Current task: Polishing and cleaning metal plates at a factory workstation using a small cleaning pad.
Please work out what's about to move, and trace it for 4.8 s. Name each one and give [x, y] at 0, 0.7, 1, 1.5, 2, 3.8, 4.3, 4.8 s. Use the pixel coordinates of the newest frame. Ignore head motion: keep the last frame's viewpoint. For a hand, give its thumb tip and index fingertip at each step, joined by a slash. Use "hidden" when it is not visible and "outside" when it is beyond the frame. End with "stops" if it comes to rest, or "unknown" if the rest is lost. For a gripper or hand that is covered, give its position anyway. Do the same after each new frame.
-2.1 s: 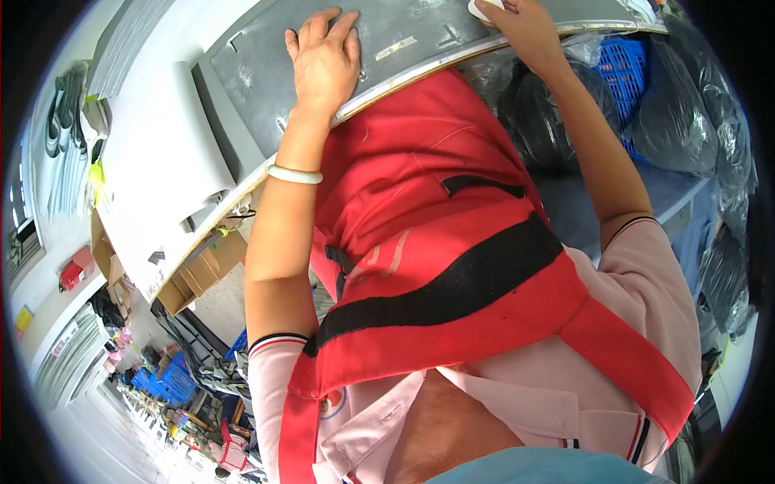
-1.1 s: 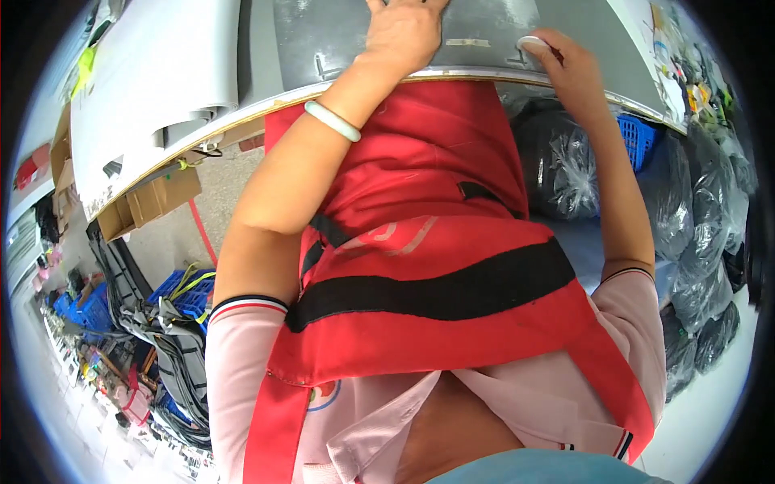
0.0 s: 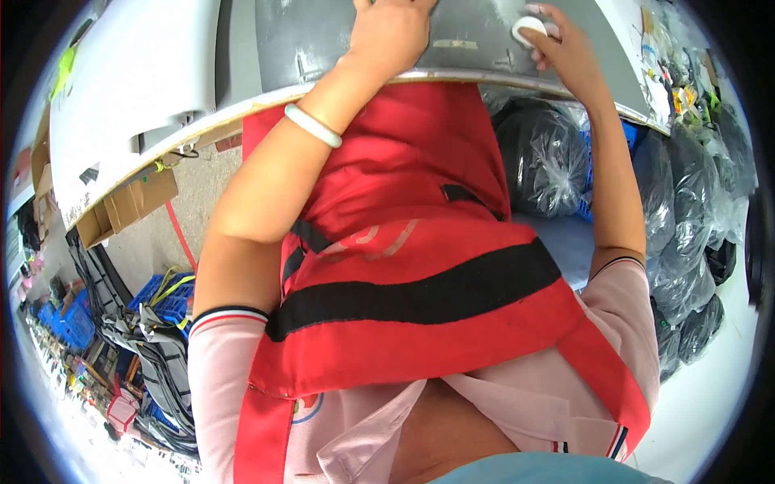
dark gray slotted template plate: [394, 18] [394, 18] [394, 18] [394, 18] [394, 18] [394, 18] [394, 18] outside
small white round pad: [528, 30] outside outside outside outside [347, 49] outside outside
left hand: [423, 11]/outside [417, 25]/outside [418, 26]/outside [435, 27]/outside [438, 26]/outside [455, 14]/outside [436, 18]/[434, 1] [418, 97]/[430, 75]
right hand: [523, 27]/[526, 22] outside outside outside outside [349, 56]/[351, 44] outside outside

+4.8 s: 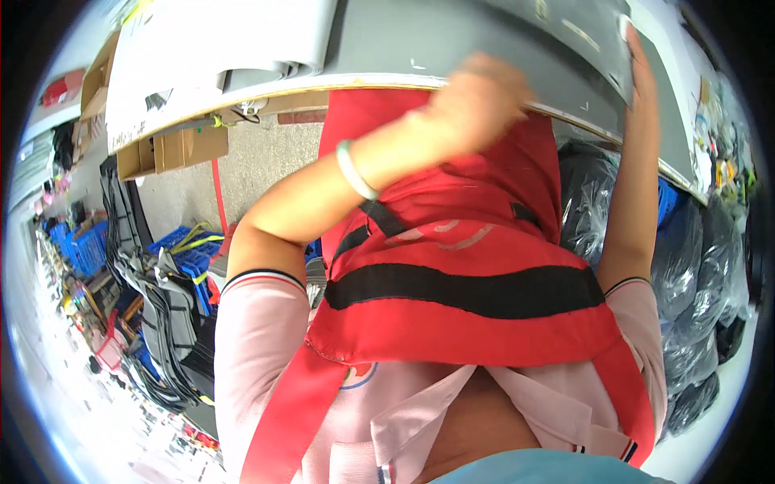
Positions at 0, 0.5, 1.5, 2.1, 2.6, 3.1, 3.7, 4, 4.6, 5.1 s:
dark gray slotted template plate: [551, 18] [531, 21] outside [480, 10] [493, 44] [497, 53] [488, 54] [488, 51] [493, 44] [503, 49]
small white round pad: [625, 27] [610, 27] [655, 88] [593, 24] [598, 42] hidden hidden hidden hidden [606, 48]
gray sheet with white backing: [515, 46] [508, 53] outside [239, 16] stops
left hand: [508, 116]/[521, 99] [476, 78]/[495, 65] outside [98, 123]/[84, 144] [421, 65]/[414, 42] [422, 76]/[422, 65] [421, 77]/[416, 69] [421, 76]/[418, 67] [415, 79]/[411, 68] [478, 64]/[475, 54]
right hand: [625, 27]/[609, 21] [620, 29]/[606, 19] [643, 71]/[622, 52] [602, 31]/[591, 25] [597, 32]/[601, 42] [605, 42]/[609, 54] [601, 45]/[607, 60] [603, 45]/[608, 60] [595, 43]/[599, 52] [598, 46]/[603, 52]

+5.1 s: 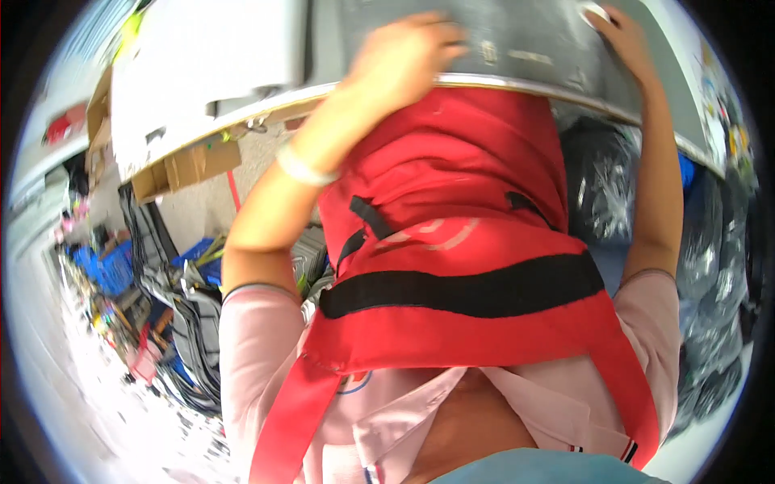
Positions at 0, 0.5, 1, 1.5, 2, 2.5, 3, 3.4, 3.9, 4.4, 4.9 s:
dark gray slotted template plate: [484, 30] [468, 17] stops
small white round pad: [593, 13] [594, 27] [579, 77] [594, 83] outside outside outside outside outside [402, 32] [405, 55]
left hand: [453, 53]/[448, 43] [497, 20]/[505, 8] [504, 16]/outside [504, 15]/outside [501, 24]/[513, 4] [501, 25]/[513, 3] [510, 27]/[513, 4] [523, 27]/[517, 3] [525, 26]/outside [520, 29]/[515, 4] [504, 10]/outside
right hand: [584, 12]/[591, 18] [598, 32]/[593, 28] [579, 77]/[578, 69] [587, 71]/[590, 59] outside outside outside outside outside [385, 27]/[391, 15] [398, 57]/[404, 44]

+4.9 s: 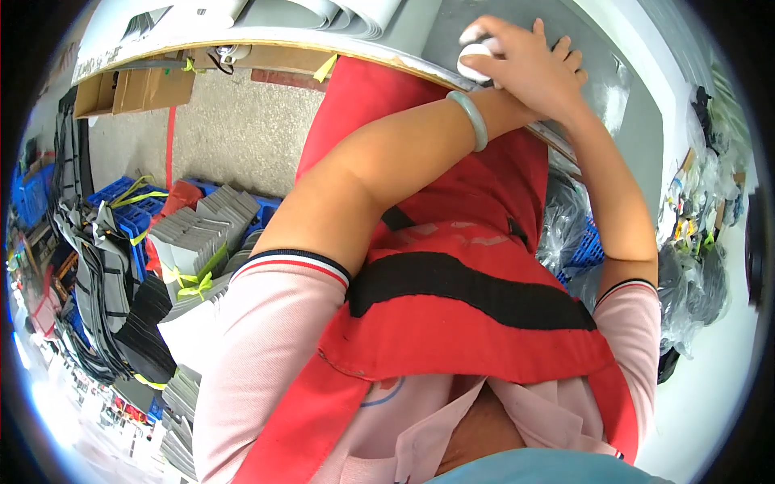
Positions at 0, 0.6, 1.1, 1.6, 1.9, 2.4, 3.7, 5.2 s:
dark gray slotted template plate: [539, 60] [539, 60] [539, 60] [589, 60] [569, 60] [565, 66] [566, 75] [566, 79]
small white round pad: [475, 62] [494, 64] [631, 97] [639, 86] [633, 84] [629, 87] hidden hidden
gray sheet with white backing: [551, 69] [551, 69] [551, 69] [551, 69] [551, 69] [546, 96] stops
left hand: [573, 75]/[586, 49] [553, 76]/[559, 56] [558, 83]/[571, 69] [527, 124]/[545, 117] [499, 91]/[504, 78] [529, 115]/[535, 95] [526, 107]/[528, 96] [515, 97]/[515, 90]
right hand: [471, 61]/[476, 51] [501, 58]/[505, 54] [628, 92]/[626, 92] [643, 87]/[631, 79] [636, 86]/[625, 78] stops

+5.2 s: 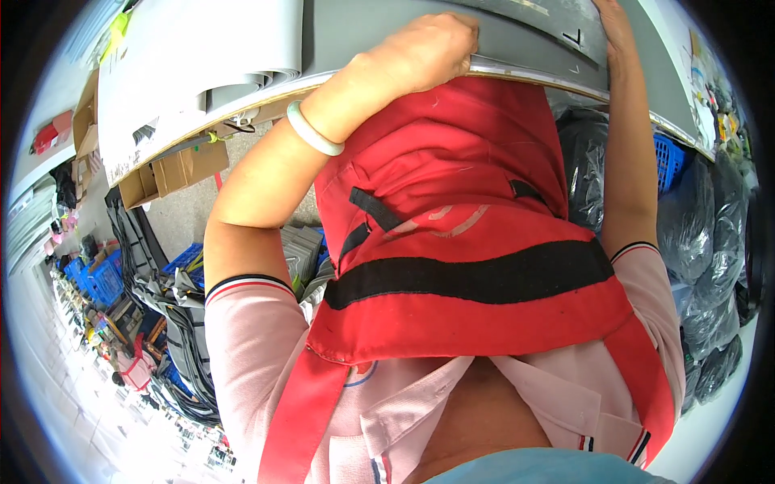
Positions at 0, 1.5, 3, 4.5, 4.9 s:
dark gray slotted template plate: [503, 8] [472, 7] [483, 1] outside outside
small white round pad: hidden hidden hidden [645, 41] [635, 28]
gray sheet with white backing: [490, 39] [471, 35] [462, 33] [216, 26] [199, 40]
left hand: [465, 54]/[463, 47] [519, 62]/[516, 57] [517, 68]/[522, 61] [92, 79]/[98, 86] [145, 127]/[136, 138]
right hand: outside outside outside [646, 39]/[625, 25] [648, 40]/[637, 32]

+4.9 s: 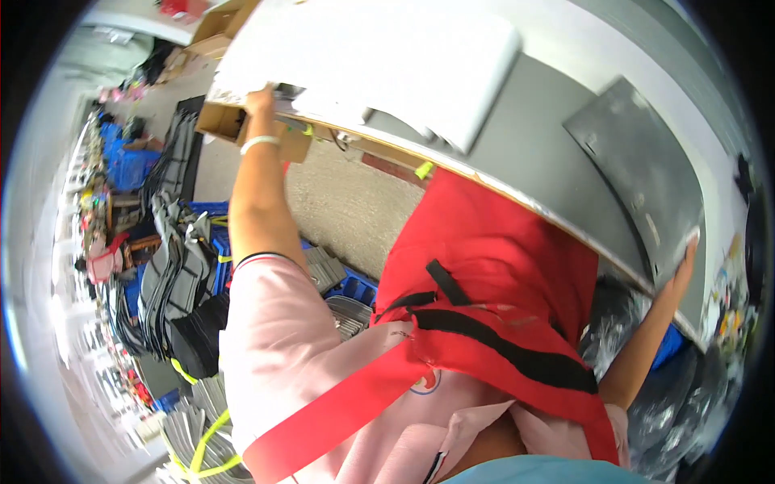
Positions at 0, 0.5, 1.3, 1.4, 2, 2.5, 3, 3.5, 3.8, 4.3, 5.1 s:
dark gray slotted template plate: [644, 169] [583, 180] [585, 197] [586, 198] [593, 195] [590, 193] [590, 184] stops
small white round pad: [694, 235] [663, 189] hidden hidden hidden hidden [682, 208] [638, 257] [642, 257] [665, 213] [668, 165]
left hand: [292, 79]/[278, 81] [530, 174]/[532, 161] [520, 191]/[525, 182] [520, 191]/[525, 184] [518, 189]/[522, 183] [527, 191]/[528, 181] [609, 194]/[613, 189] [611, 190]/[618, 176] unknown
right hand: [699, 247]/[694, 237] [662, 189]/[661, 190] [664, 197]/[666, 209] [664, 197]/[666, 209] [661, 197]/[662, 209] [658, 196]/[661, 206] [677, 210]/[676, 206] [637, 257]/[638, 253] [640, 257]/[644, 253] [660, 213]/[664, 205] [663, 161]/[665, 159]

